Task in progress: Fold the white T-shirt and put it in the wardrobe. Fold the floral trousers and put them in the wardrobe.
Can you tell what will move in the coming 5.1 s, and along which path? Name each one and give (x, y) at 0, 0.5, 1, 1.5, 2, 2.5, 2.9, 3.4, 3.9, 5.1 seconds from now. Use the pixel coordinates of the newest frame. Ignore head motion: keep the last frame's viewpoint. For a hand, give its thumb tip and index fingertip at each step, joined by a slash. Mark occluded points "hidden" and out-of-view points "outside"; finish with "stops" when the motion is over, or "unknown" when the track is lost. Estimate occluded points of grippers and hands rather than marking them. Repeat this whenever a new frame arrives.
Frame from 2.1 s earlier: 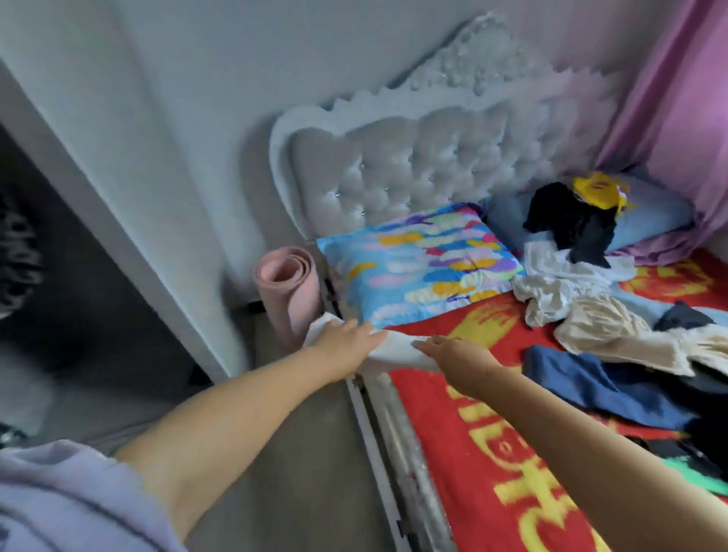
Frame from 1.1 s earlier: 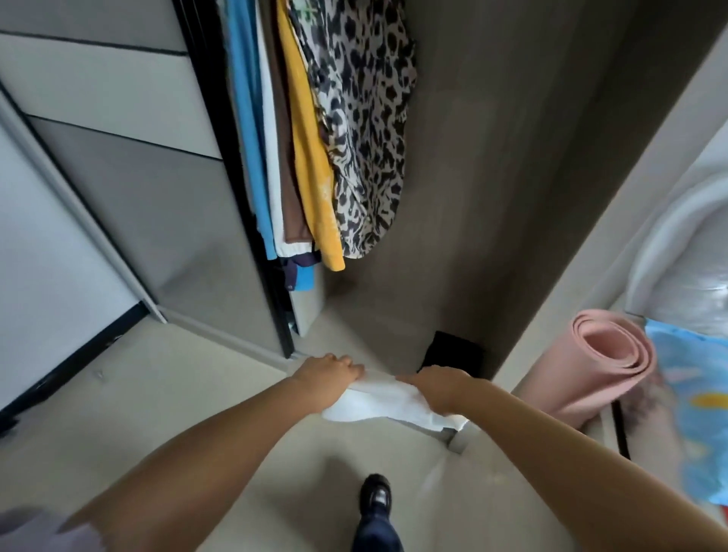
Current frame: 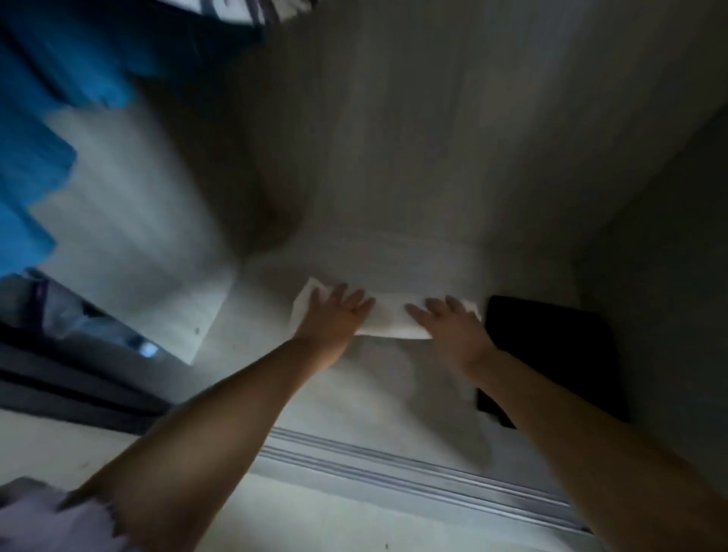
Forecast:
folded white T-shirt: (389, 315) (385, 345) (420, 328) (420, 328) hidden hidden hidden hidden hidden hidden
left hand: (340, 321)/(370, 291) (335, 384)/(370, 348) (486, 182)/(469, 203) unknown
right hand: (431, 334)/(408, 304) (412, 402)/(398, 359) (563, 239)/(545, 216) unknown

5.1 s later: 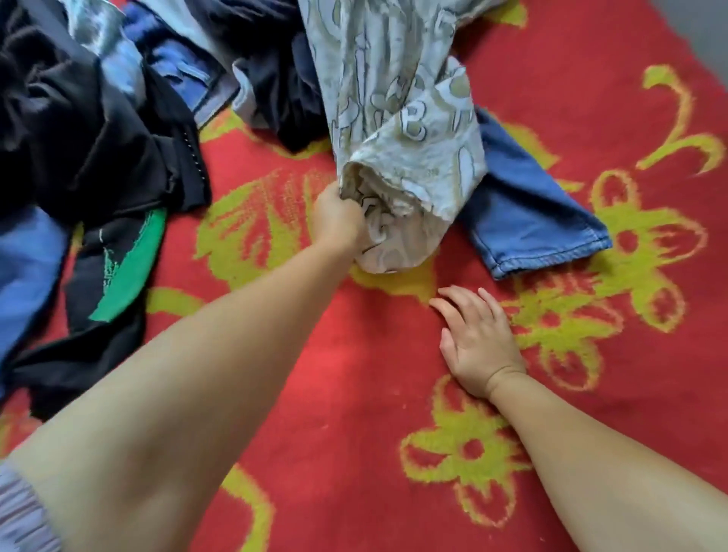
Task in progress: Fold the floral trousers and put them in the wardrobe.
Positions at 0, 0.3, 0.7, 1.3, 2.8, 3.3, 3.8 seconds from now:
beige letter-print garment: (404, 125) (303, 86) outside hidden hidden hidden hidden
left hand: (342, 212)/(366, 198) (242, 255)/(267, 250) unknown
right hand: (444, 328)/(436, 299) (418, 343)/(428, 296) outside unknown

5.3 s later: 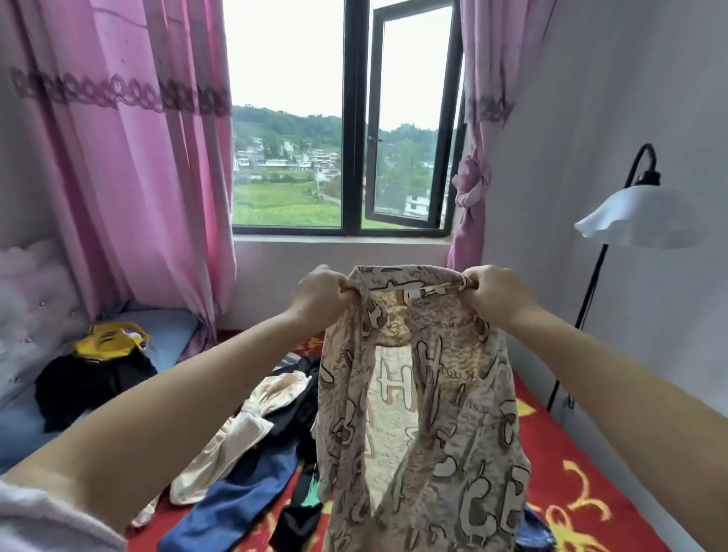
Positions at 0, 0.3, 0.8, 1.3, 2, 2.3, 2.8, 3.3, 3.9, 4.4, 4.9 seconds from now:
beige letter-print garment: (421, 410) (401, 394) (374, 428) (391, 423) (376, 432) (380, 422) (371, 408) (373, 406) (357, 400) (405, 385) (443, 373)
left hand: (358, 288)/(351, 302) (359, 275)/(360, 282) (385, 276)/(379, 304) (387, 286)/(390, 256) (385, 322)/(391, 312) (376, 315)/(377, 304) (374, 275)/(362, 273) (370, 267)/(361, 268) (392, 281)/(380, 274) unknown
right hand: (455, 287)/(461, 301) (447, 268)/(443, 269) (396, 298)/(408, 319) (403, 294)/(390, 288) (439, 377)/(438, 384) (470, 381)/(471, 388) (454, 387)/(455, 393) (446, 394)/(426, 400) (372, 381)/(394, 358) unknown

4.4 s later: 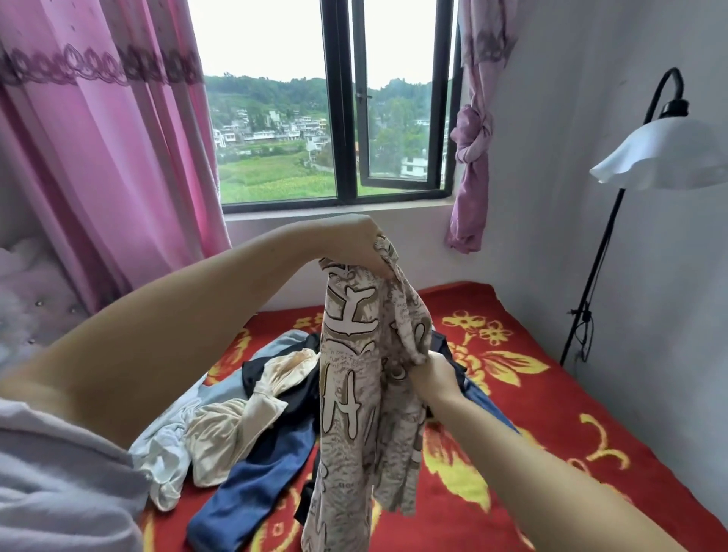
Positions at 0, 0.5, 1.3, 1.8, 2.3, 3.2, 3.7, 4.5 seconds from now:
beige letter-print garment: (417, 362) (457, 344) (384, 524) (390, 540) (383, 541) (388, 522) (409, 513) (404, 514)

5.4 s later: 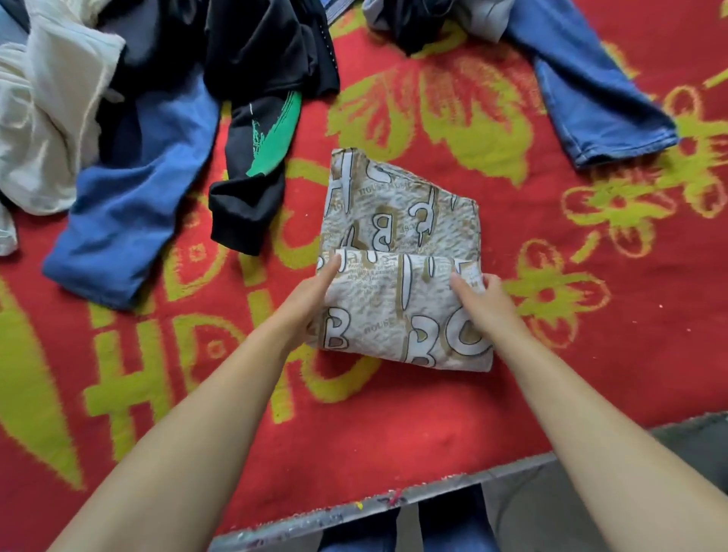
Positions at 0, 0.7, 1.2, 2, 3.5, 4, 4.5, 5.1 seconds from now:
beige letter-print garment: (400, 273) (398, 274) (394, 262) (397, 265) outside hidden hidden hidden
left hand: (349, 254)/(354, 276) (325, 279)/(310, 292) (333, 330)/(371, 296) (314, 246)/(314, 257) outside unknown
right hand: (449, 272)/(469, 279) (463, 281)/(485, 266) (435, 340)/(400, 303) (468, 215)/(471, 234) (59, 151)/outside unknown

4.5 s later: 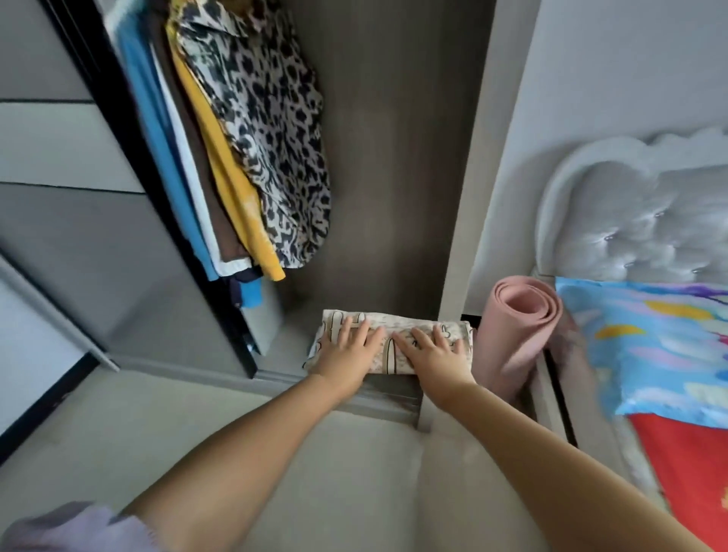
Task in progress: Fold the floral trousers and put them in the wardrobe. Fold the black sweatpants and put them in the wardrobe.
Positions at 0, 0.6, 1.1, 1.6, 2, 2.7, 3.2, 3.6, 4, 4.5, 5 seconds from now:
beige letter-print garment: (389, 343) (343, 283) (339, 326) (347, 346) (347, 344) (345, 331) (345, 331) hidden hidden hidden hidden
left hand: (354, 355)/(380, 321) (319, 296)/(336, 269) (327, 332)/(334, 317) (332, 355)/(343, 346) (339, 356)/(344, 343) (337, 253)/(333, 260) (378, 244)/(362, 247) (488, 346)/(472, 348) outside outside outside
right hand: (428, 363)/(396, 325) (364, 292)/(346, 272) (353, 333)/(341, 319) (353, 363)/(348, 344) (347, 354)/(352, 347) (365, 258)/(368, 269) (416, 270)/(419, 282) (563, 444)/(541, 461) outside outside unknown

